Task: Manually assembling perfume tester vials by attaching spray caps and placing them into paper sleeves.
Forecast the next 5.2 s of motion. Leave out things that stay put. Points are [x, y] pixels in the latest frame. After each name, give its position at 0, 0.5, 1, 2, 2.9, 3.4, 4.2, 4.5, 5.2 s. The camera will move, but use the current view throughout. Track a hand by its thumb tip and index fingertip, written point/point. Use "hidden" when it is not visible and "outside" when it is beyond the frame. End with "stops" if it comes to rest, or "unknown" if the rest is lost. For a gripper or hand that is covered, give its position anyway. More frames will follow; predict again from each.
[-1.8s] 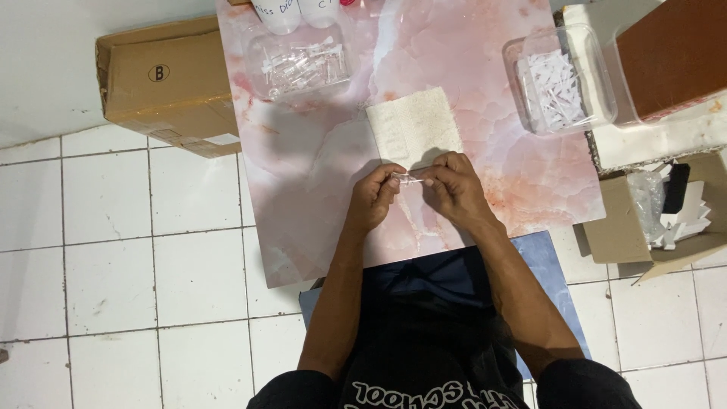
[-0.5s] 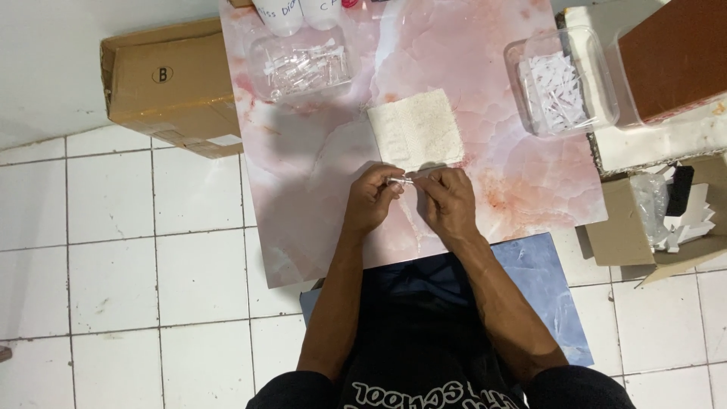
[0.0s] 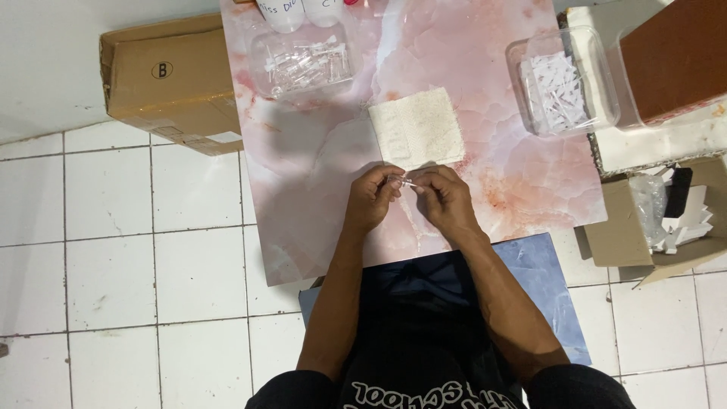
white cotton swab: [415, 184] [448, 171] [434, 170] [411, 177] [413, 179] [413, 173] [419, 178] [421, 179] hidden
right hand: [410, 184]/[407, 184] [447, 181]/[445, 179] [425, 174]/[449, 149] [420, 177]/[417, 179] [425, 181]/[419, 183] [427, 168]/[421, 173] [422, 180]/[418, 177] [423, 181]/[422, 177] [407, 172]/[401, 173]

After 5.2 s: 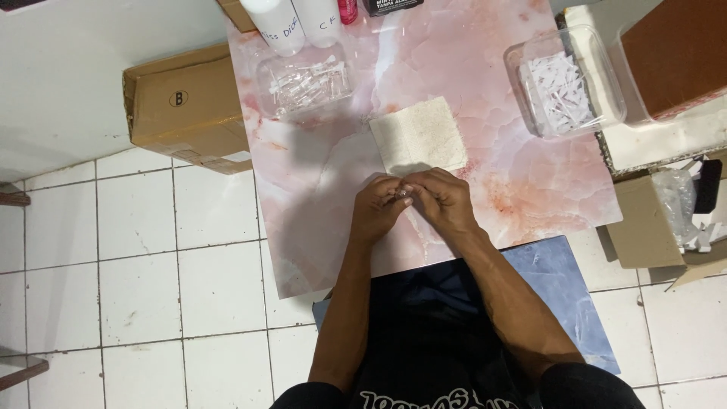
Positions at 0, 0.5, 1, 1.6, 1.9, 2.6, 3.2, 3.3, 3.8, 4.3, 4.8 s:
small clear glass vial: [402, 193] [403, 194] [404, 194] [401, 192] [401, 188] [417, 152] [415, 148] stops
white cotton swab: hidden hidden [414, 188] [431, 178] [452, 180] [471, 140] hidden hidden hidden [477, 150] [477, 150]
left hand: [410, 198]/[407, 181] [414, 203]/[408, 187] [415, 202]/[407, 186] [414, 199]/[406, 183] [412, 195]/[406, 181] [430, 153]/[426, 139] [427, 155]/[410, 125] [431, 147]/[423, 128] [560, 100]/[568, 97] [543, 105]/[546, 101] [557, 100]/[569, 81]
right hand: [407, 183]/[400, 184] [405, 185]/[407, 181] [409, 184]/[406, 181] [443, 162]/[443, 157] [454, 161]/[455, 155] [470, 137]/[476, 137] [470, 149]/[468, 144] [474, 152]/[471, 150] [574, 96]/[575, 95] [561, 102]/[555, 90] [582, 86]/[578, 74]

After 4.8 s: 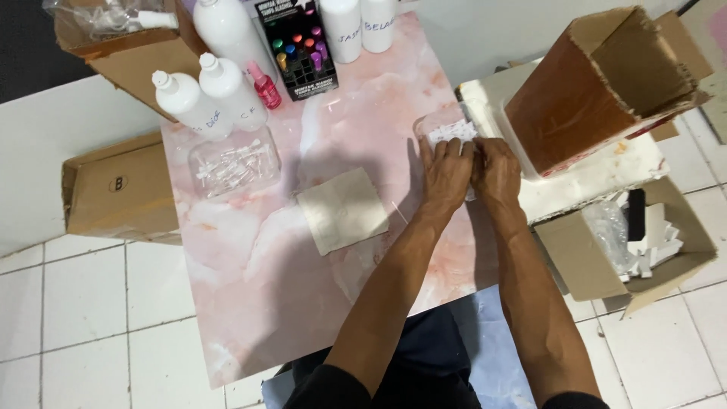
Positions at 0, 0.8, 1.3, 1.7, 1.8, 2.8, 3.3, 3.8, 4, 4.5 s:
white plastic vial cap: hidden [429, 202] [373, 249] [376, 250] [375, 248] [379, 247] [377, 244] [374, 248] stops
left hand: [461, 162]/[467, 146] [425, 203]/[428, 203] [377, 249]/[380, 251] [376, 252]/[377, 254] [377, 251]/[377, 252] [379, 249]/[376, 253] [372, 248]/[373, 251] [379, 251]/[373, 253] [371, 250]/[372, 255] [367, 249]/[372, 251]
right hand: [478, 150]/[472, 140] [433, 194]/[432, 189] [366, 255]/[369, 247] [374, 244]/[378, 249] [373, 244]/[377, 250] [377, 243]/[373, 238] [376, 251]/[377, 230] [369, 246]/[372, 246] [361, 250]/[371, 248] [362, 246]/[361, 246]

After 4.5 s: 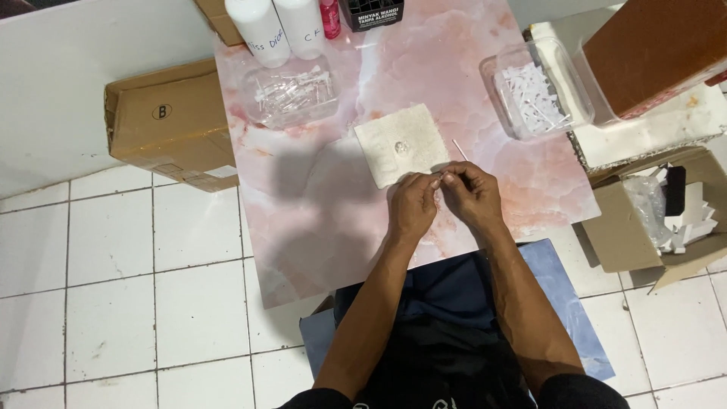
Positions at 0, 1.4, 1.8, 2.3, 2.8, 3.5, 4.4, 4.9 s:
white plastic vial cap: [442, 177] [409, 140] [404, 143] stops
left hand: [437, 179]/[441, 182] [410, 155]/[402, 143] [406, 153]/[405, 143] [403, 158]/[399, 144] [404, 156]/[403, 148] [404, 158]/[405, 149] [405, 155]/[407, 142] [407, 153]/[403, 134]
right hand: [437, 172]/[434, 172] [412, 138]/[412, 131] [407, 144]/[401, 142] [403, 146]/[399, 145] [401, 146]/[401, 145] [404, 146]/[401, 145] [405, 147]/[403, 144] [407, 144]/[401, 135]

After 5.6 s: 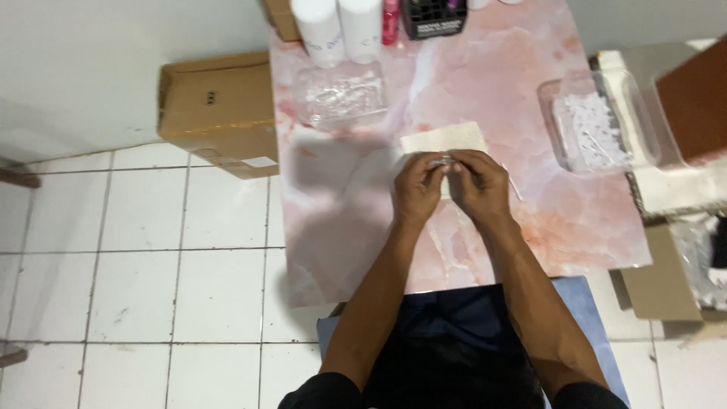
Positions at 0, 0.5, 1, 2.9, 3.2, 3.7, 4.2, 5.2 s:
small clear glass vial: [441, 162] [400, 133] [352, 103] hidden hidden hidden hidden hidden
white plastic vial cap: [449, 161] [407, 131] hidden hidden hidden hidden hidden hidden
left hand: [447, 166]/[441, 154] [393, 137]/[395, 131] [342, 104]/[345, 99] outside outside outside outside outside
right hand: [454, 163]/[449, 157] [406, 137]/[409, 122] [363, 98]/[358, 96] outside outside outside outside outside

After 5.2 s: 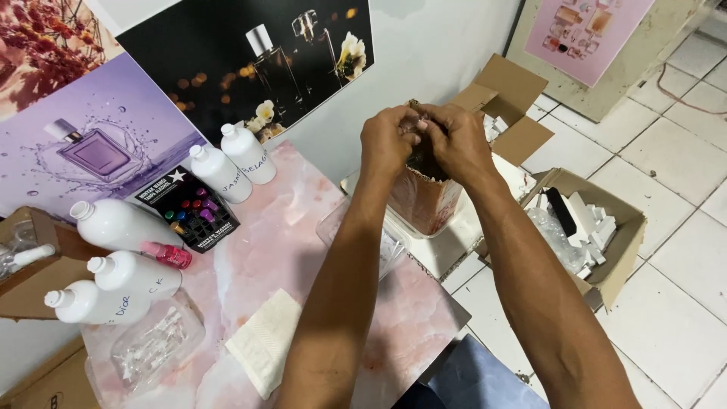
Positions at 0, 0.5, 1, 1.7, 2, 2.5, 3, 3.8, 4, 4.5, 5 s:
small clear glass vial: [418, 122] [419, 121] [420, 119] [419, 116] [402, 122] [301, 257] [260, 351] [262, 347] stops
left hand: [418, 139]/[417, 117] [418, 132]/[411, 116] [425, 133]/[423, 114] [423, 129]/[424, 103] [406, 131]/[401, 108] [318, 249]/[304, 243] [284, 345]/[267, 336] [270, 348]/[258, 338] [273, 344]/[261, 334] stops
right hand: [419, 122]/[412, 109] [417, 128]/[414, 111] [425, 121]/[418, 105] [420, 121]/[418, 103] [403, 128]/[397, 110] [301, 258]/[302, 247] [257, 352]/[253, 349] [267, 349]/[262, 344] [274, 339]/[273, 326] [276, 332]/[277, 313] [284, 325]/[283, 307]

